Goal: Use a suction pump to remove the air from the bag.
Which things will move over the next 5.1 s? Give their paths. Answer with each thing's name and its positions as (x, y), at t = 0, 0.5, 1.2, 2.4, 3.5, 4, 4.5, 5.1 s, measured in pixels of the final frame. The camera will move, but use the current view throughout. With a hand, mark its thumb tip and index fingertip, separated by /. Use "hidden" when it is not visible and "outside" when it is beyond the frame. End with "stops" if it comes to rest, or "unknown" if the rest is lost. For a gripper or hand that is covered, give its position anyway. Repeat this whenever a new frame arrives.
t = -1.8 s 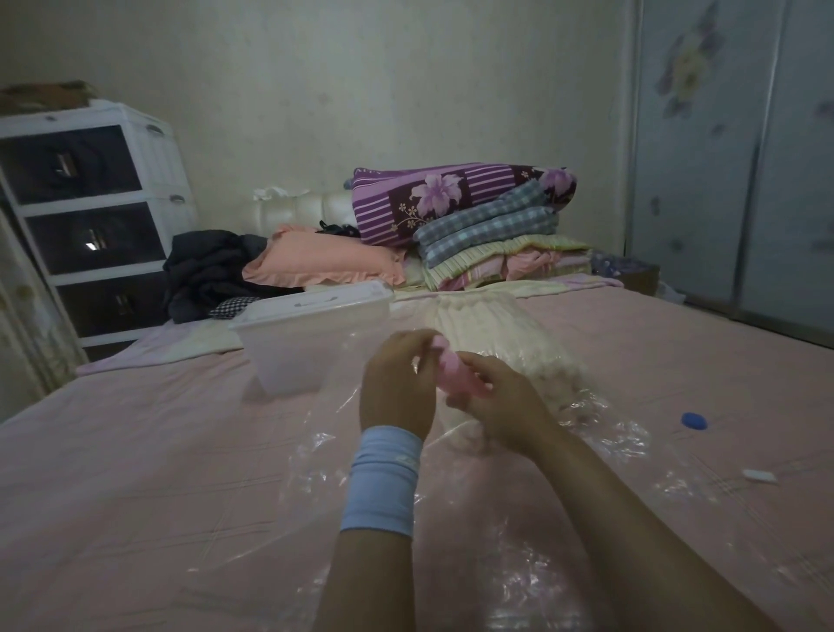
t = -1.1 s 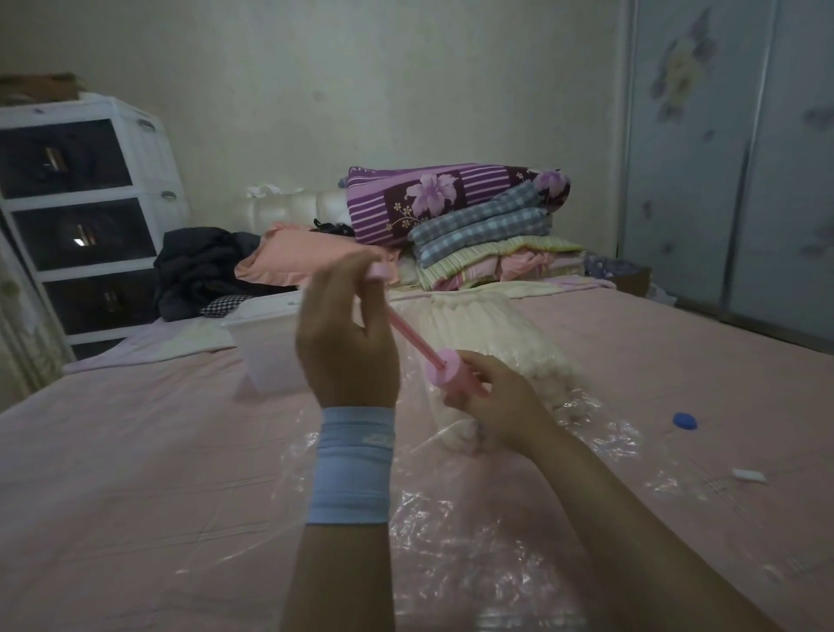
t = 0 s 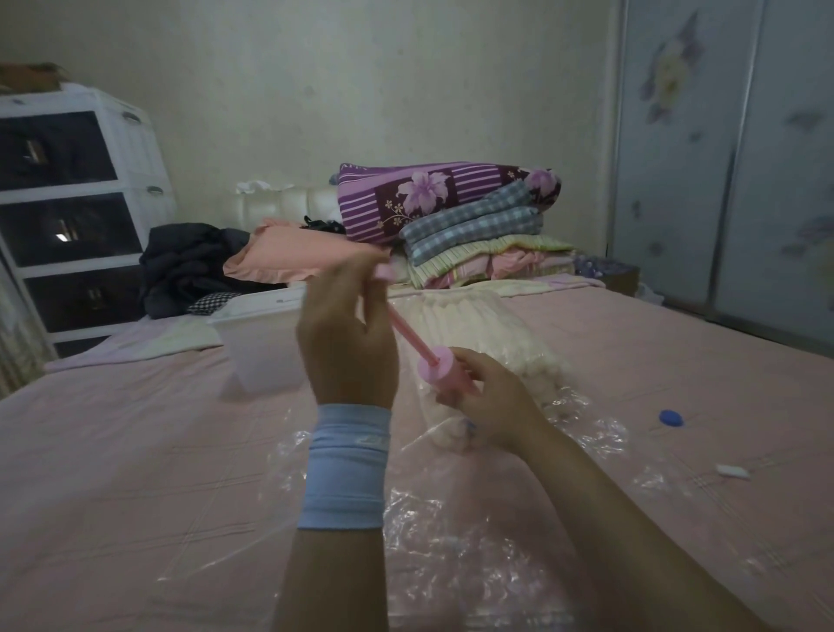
left hand: (374, 272)/(379, 257) (414, 312)/(420, 301) (361, 249)/(364, 237) (348, 268)/(351, 249) (344, 273)/(348, 258) (339, 259)/(343, 246) (349, 273)/(351, 253) (340, 255)/(345, 239)

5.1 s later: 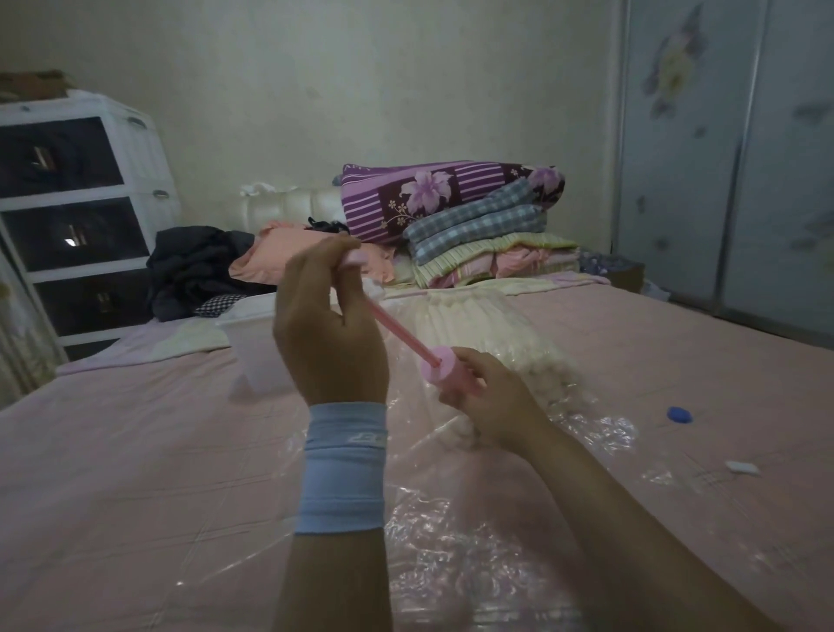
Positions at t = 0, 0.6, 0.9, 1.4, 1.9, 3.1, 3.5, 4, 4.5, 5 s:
pink hand suction pump: (440, 366) (477, 369) (513, 353) (540, 354) (523, 355) (522, 363) (518, 363) (524, 368) (509, 380) (513, 382)
left hand: (348, 256)/(352, 241) (485, 358)/(458, 301) (524, 359)/(515, 331) (557, 381)/(541, 336) (542, 382)/(533, 343) (540, 386)/(528, 350) (539, 384)/(529, 352) (544, 389)/(539, 360) (531, 380)/(535, 349) (536, 385)/(536, 353)
right hand: (441, 394)/(441, 354) (463, 385)/(466, 349) (522, 350)/(509, 302) (591, 270)/(569, 260) (558, 288)/(528, 275) (585, 222)/(554, 207) (543, 309)/(513, 294) (545, 340)/(517, 321) (531, 356)/(503, 334) (533, 368)/(505, 341)

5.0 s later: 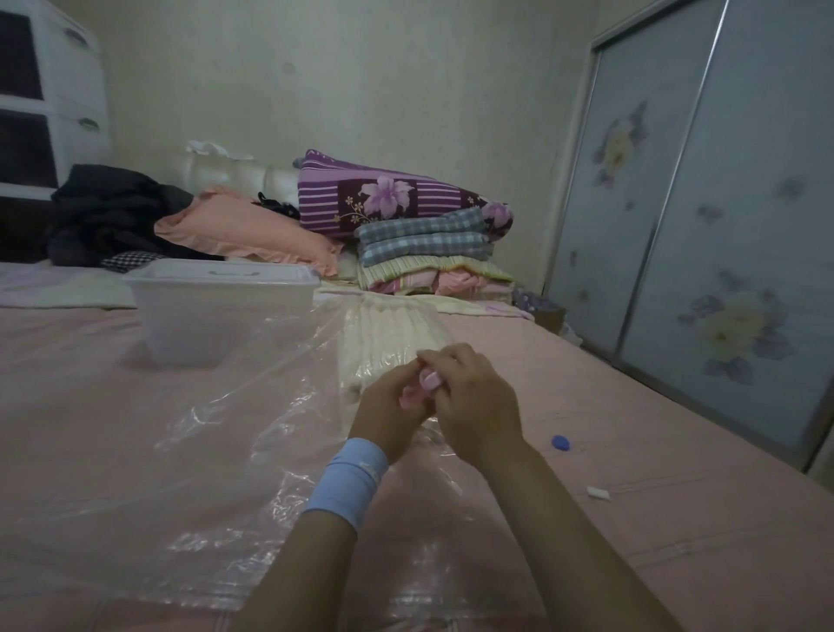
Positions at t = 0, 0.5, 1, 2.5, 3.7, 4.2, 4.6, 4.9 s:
right hand: (439, 377)/(421, 349) (444, 353)/(432, 324) (446, 339)/(432, 314) (463, 306)/(445, 278) (434, 369)/(414, 349) (440, 350)/(422, 330) (484, 275)/(469, 252) (438, 363)/(414, 339)

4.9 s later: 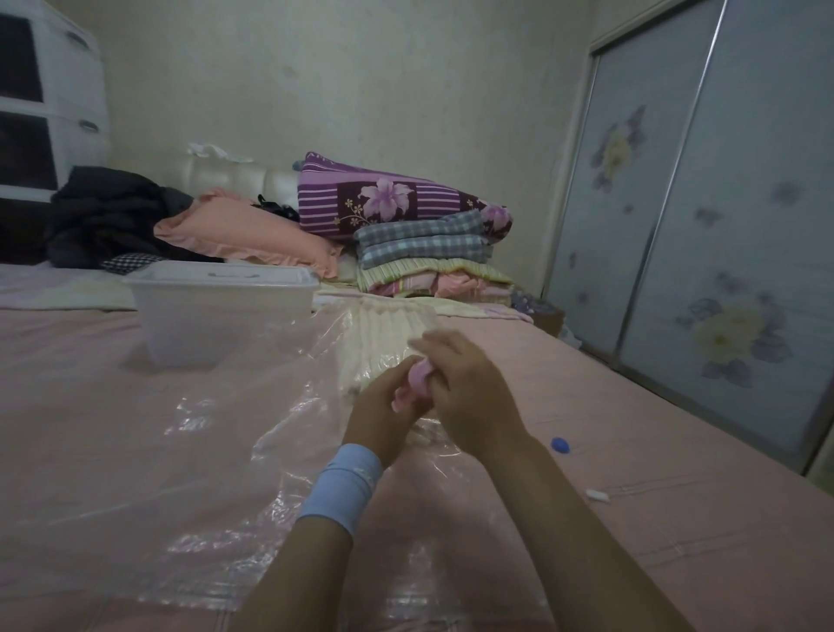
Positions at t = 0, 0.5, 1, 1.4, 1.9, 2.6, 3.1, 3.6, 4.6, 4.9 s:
pink hand suction pump: (416, 382) (410, 391) (408, 388) (421, 378) (423, 377) (415, 378) (417, 375) (412, 372) (352, 363) (340, 355)
left hand: (432, 396)/(438, 363) (431, 394)/(436, 368) (426, 397)/(436, 370) (437, 398)/(439, 366) (433, 401)/(434, 366) (429, 398)/(437, 364) (434, 397)/(440, 366) (425, 396)/(427, 360) (344, 334)/(350, 330) (236, 232)/(241, 216)
right hand: (437, 366)/(414, 341) (429, 382)/(408, 361) (427, 379)/(407, 358) (461, 297)/(444, 271) (475, 271)/(461, 245) (441, 341)/(420, 314) (453, 292)/(438, 268) (449, 273)/(435, 243) (330, 383)/(339, 348) (325, 379)/(337, 345)

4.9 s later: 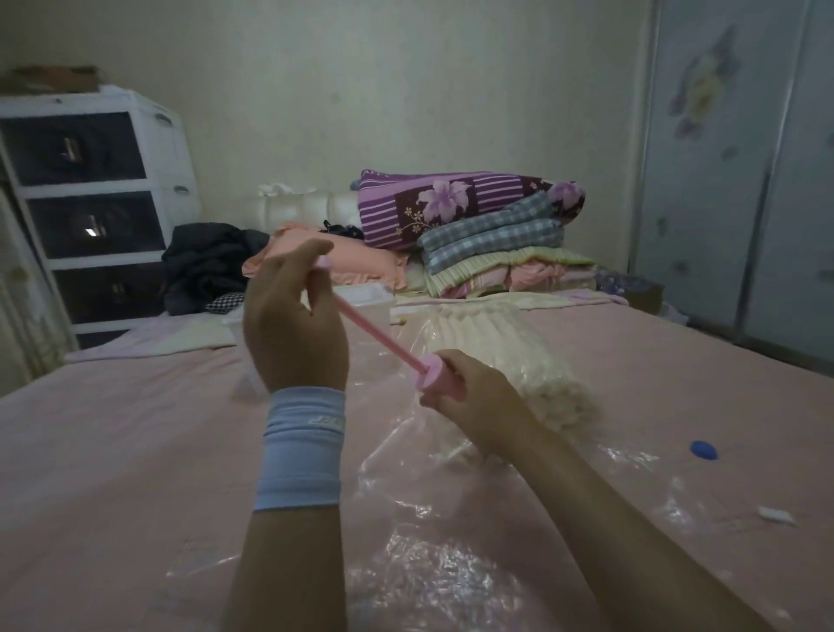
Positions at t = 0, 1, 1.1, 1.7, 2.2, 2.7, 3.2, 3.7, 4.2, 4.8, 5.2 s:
pink hand suction pump: (434, 375) (445, 381) (443, 382) (445, 383) (440, 382) (443, 380) (448, 384) stops
left hand: (315, 262)/(317, 244) (396, 313)/(402, 299) (337, 272)/(340, 257) (338, 277)/(342, 262) (353, 288)/(357, 274) (417, 339)/(426, 332) (435, 367)/(442, 354) (411, 331)/(418, 319) (367, 285)/(372, 277) (381, 293)/(387, 285) (372, 282)/(375, 272)
right hand: (419, 400)/(426, 362) (433, 407)/(436, 368) (433, 409)/(436, 372) (434, 412)/(438, 373) (430, 407)/(435, 370) (430, 404)/(436, 367) (428, 402)/(433, 369) (433, 409)/(439, 372) stops

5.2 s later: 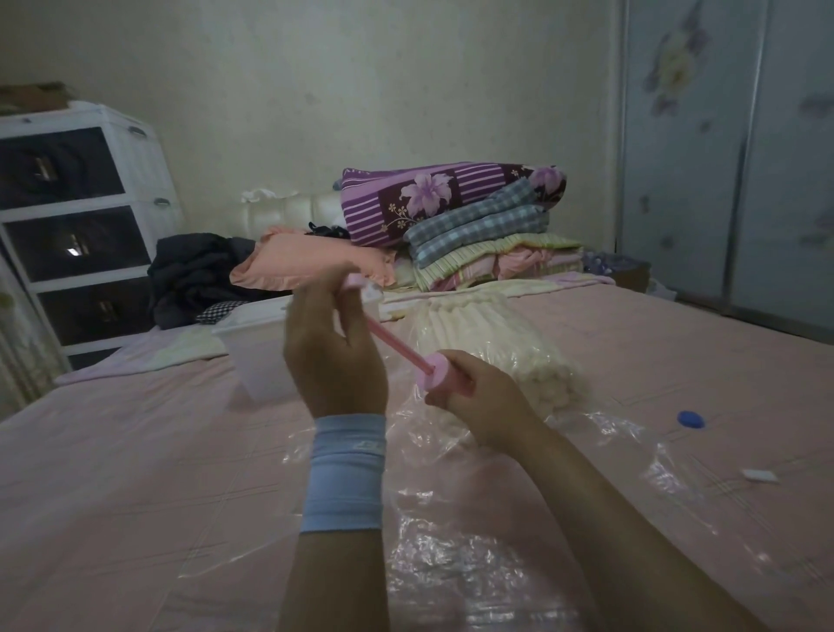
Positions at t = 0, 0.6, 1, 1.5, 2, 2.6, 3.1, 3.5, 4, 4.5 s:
left hand: (349, 280)/(352, 270) (336, 271)/(335, 254) (407, 338)/(418, 329) (420, 358)/(429, 352) (411, 361)/(419, 346) (421, 365)/(430, 351) (405, 351)/(415, 341) (325, 277)/(326, 265) (334, 275)/(335, 263) (369, 293)/(374, 283)

